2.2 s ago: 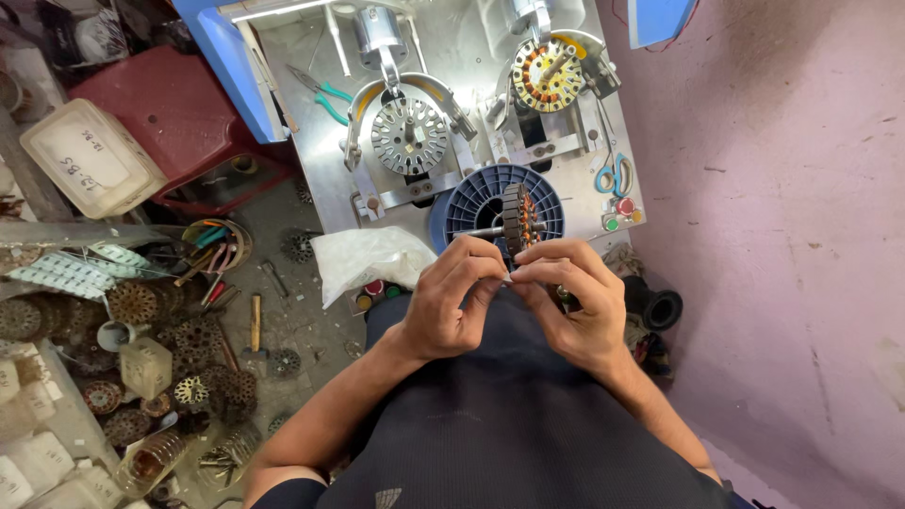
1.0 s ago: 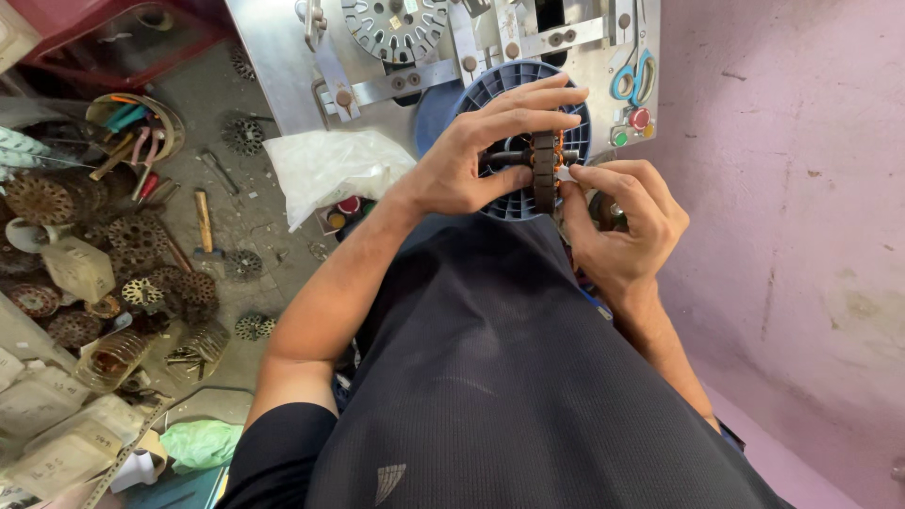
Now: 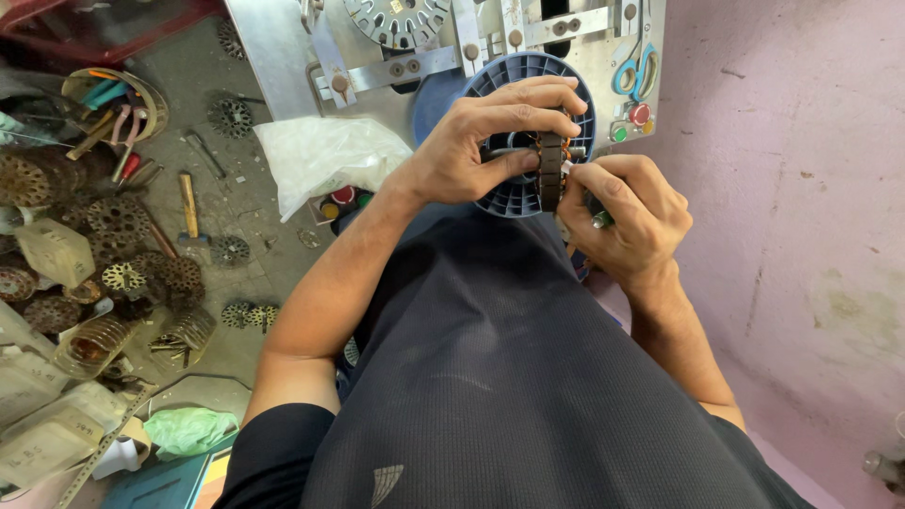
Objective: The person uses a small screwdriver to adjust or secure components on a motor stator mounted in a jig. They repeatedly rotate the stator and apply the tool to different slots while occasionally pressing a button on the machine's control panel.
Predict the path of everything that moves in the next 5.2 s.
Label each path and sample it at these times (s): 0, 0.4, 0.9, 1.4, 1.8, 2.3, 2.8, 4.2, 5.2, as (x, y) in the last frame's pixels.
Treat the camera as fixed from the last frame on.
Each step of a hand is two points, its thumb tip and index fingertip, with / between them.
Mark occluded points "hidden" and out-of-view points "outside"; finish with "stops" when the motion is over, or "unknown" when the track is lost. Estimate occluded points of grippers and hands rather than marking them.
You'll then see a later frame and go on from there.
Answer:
dark stator with copper windings: (553, 164) (551, 162) (554, 161) (564, 161) (566, 154) (564, 142) (557, 151) (557, 158) (562, 185)
green-handled screwdriver: (598, 216) (597, 203) (612, 178) (640, 132) (639, 138) (641, 83) (573, 80) (572, 63) (677, 182)
left hand: (542, 167)/(572, 131) (542, 167)/(568, 127) (543, 168)/(573, 127) (547, 178)/(585, 124) (547, 167)/(583, 117) (533, 149)/(584, 97) (543, 115)/(553, 67) (548, 130)/(565, 77) (594, 236)/(614, 95)
right hand: (580, 173)/(580, 169) (576, 175)/(573, 158) (578, 167)/(579, 157) (584, 162)/(590, 143) (577, 162)/(584, 136) (631, 42)/(641, 31) outside outside (646, 173)/(726, 157)

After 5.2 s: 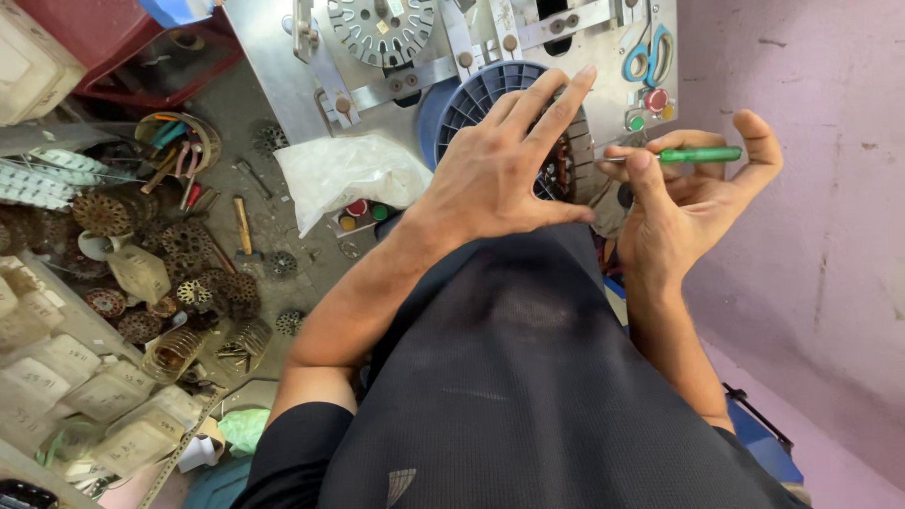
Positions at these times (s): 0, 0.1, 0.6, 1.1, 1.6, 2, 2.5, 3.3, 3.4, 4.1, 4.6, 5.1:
dark stator with copper windings: (556, 170) (576, 165) (586, 166) (538, 157) (543, 163) (543, 160) (544, 166) (529, 147) stops
green-handled screwdriver: (676, 156) (685, 158) (693, 155) (631, 208) (591, 210) (655, 169) (607, 142) (746, 81) (753, 67) (597, 1) (740, 53) (687, 187)
small white insulation strip: hidden hidden hidden hidden hidden hidden hidden hidden hidden (390, 190) (536, 173) (607, 186)
left hand: (587, 221)/(583, 70) (588, 221)/(593, 73) (592, 214)/(604, 76) (551, 214)/(547, 115) (532, 180)/(550, 124) (527, 168)/(550, 119) (529, 167)/(552, 129) (411, 176)/(405, 170) (413, 179)/(411, 177) (413, 192)/(410, 184) (526, 179)/(520, 171) (593, 188)/(590, 186)
right hand: (638, 149)/(734, 122) (650, 150)/(738, 130) (658, 148)/(743, 120) (598, 192)/(679, 200) (564, 188)/(618, 224) (602, 149)/(689, 141) (571, 151)/(626, 124) (732, 68)/(778, 46) (741, 56)/(785, 32) outside (684, 78)/(675, 55) (611, 180)/(623, 172)

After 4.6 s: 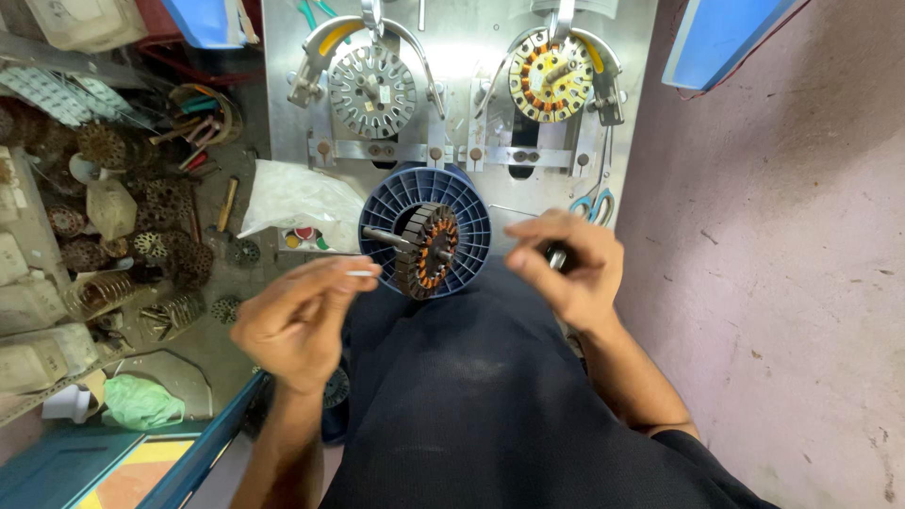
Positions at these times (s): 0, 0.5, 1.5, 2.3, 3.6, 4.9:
dark stator with copper windings: (427, 250) (427, 250) (427, 250) (413, 272) (403, 273) (418, 263)
green-handled screwdriver: (557, 257) (458, 338) (353, 380) (381, 333) (380, 318) (422, 276)
small white insulation strip: (359, 273) (402, 308) (328, 325) (378, 275) (377, 271) hidden
left hand: (348, 274)/(347, 266) (391, 305)/(386, 301) (326, 318)/(312, 313) (362, 266)/(377, 243) (361, 267)/(368, 249) (366, 263)/(373, 234)
right hand: (512, 256)/(514, 236) (417, 306)/(410, 303) (345, 321)/(343, 320) (385, 279)/(376, 276) (390, 282)/(373, 273) (404, 273)/(405, 264)

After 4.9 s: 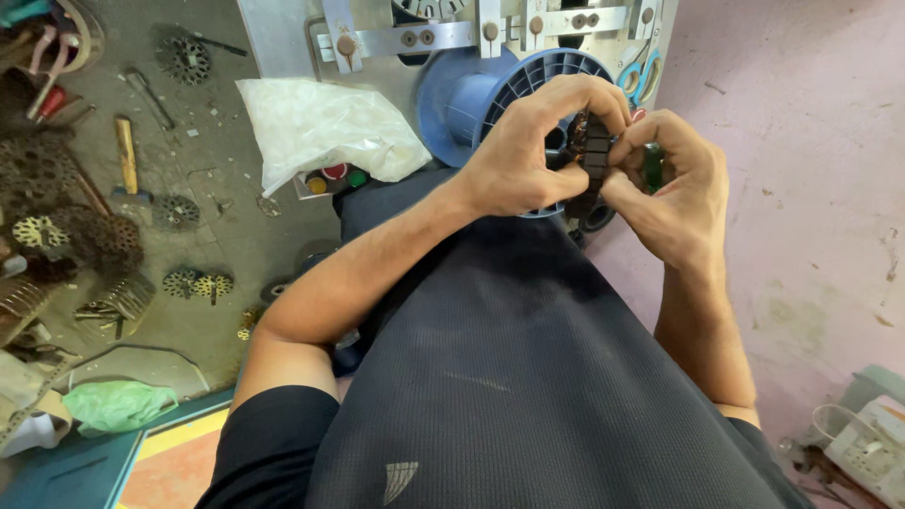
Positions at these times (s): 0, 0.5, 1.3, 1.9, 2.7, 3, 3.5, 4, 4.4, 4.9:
dark stator with copper windings: (591, 158) (588, 163) (585, 169) (588, 175) (604, 146) stops
green-handled screwdriver: (652, 167) (673, 194) (652, 218) (693, 191) (755, 141) (751, 127) (747, 108) (748, 169) (732, 190) hidden
small white insulation strip: hidden hidden hidden hidden hidden hidden hidden (548, 176) (685, 178) (658, 192)
left hand: (581, 170)/(611, 130) (595, 225)/(634, 127) (575, 189)/(611, 148) (578, 187)/(611, 152) (418, 163)/(419, 158) (408, 163)/(402, 152) (402, 157)/(400, 155) (546, 182)/(537, 162) (677, 181)/(689, 167) (657, 192)/(665, 191)
right hand: (609, 171)/(625, 158) (717, 188)/(738, 177) (620, 203)/(676, 234) (646, 181)/(708, 187) (722, 140)/(787, 128) (718, 130)/(774, 111) (718, 110)/(765, 88) (702, 176)/(700, 149) (679, 184)/(711, 171) (651, 189)/(673, 182)

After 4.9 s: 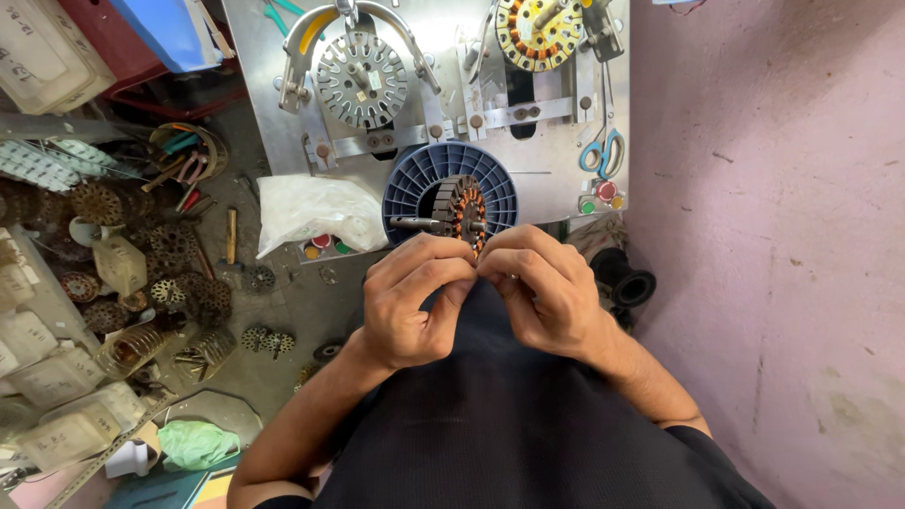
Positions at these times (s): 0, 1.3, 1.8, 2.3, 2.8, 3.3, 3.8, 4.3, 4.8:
green-handled screwdriver: hidden (554, 181) (520, 143) (521, 153) (519, 147) (517, 146) (558, 134) (566, 273) (507, 322)
yellow stator with copper windings: (539, 28) (539, 28) (539, 61) (532, 54) (531, 48) (531, 43) (536, 30) stops
small white insulation strip: (477, 270) (478, 257) (512, 248) (524, 241) (520, 247) (518, 249) (519, 246) (499, 256) (454, 287)
left hand: (473, 270)/(468, 270) (471, 265)/(466, 255) (506, 257)/(502, 246) (519, 254)/(513, 243) (517, 259)/(511, 248) (513, 259)/(507, 249) (515, 256)/(509, 245) (495, 263)/(490, 251) (449, 291)/(442, 279)
right hand: (488, 266)/(487, 261) (553, 131)/(553, 115) (539, 86)/(573, 67) (536, 79)/(569, 49) (538, 72)/(569, 43) (539, 65)/(570, 38) (540, 96)/(558, 80) (499, 261)/(508, 247) (461, 285)/(467, 274)

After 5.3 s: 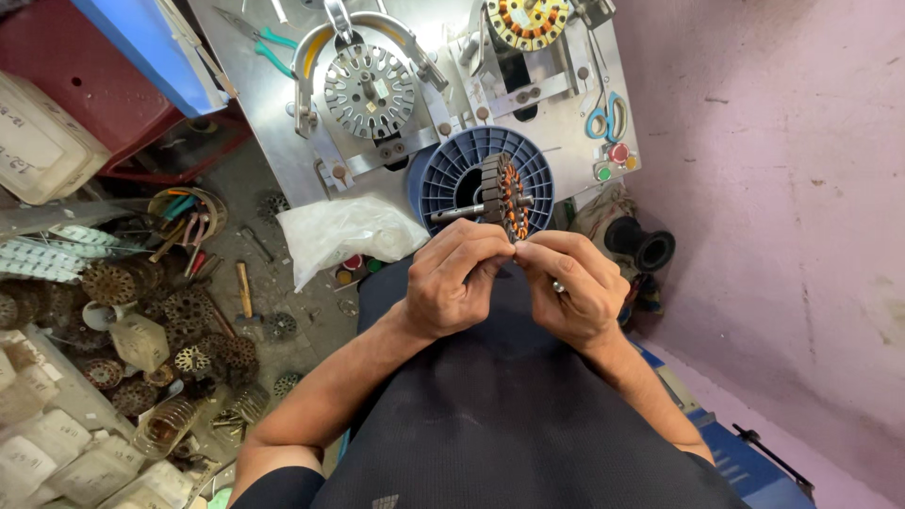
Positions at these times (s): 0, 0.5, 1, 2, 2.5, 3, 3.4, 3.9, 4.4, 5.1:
dark stator with copper windings: (505, 198) (506, 222) (508, 229) (522, 228) (516, 208) (512, 224) (513, 225) (507, 229) stops
green-handled screwdriver: (559, 286) (565, 274) (537, 277) (562, 204) (544, 210) (613, 220) (577, 262) (552, 244) (556, 231) (537, 274)
left hand: (508, 247)/(505, 241) (489, 245)/(507, 200) (491, 247)/(501, 211) (488, 247)/(498, 205) (481, 233)/(486, 197) (521, 277)/(503, 174) (494, 249)/(505, 192) (491, 243)/(504, 205) stops
right hand: (520, 246)/(523, 240) (519, 238)/(526, 230) (512, 236)/(510, 235) (519, 225)/(524, 210) (514, 218)/(519, 210) (618, 211)/(641, 195) (549, 250)/(595, 250) (528, 243)/(554, 241) (530, 227)/(565, 210) (515, 240)/(529, 247)

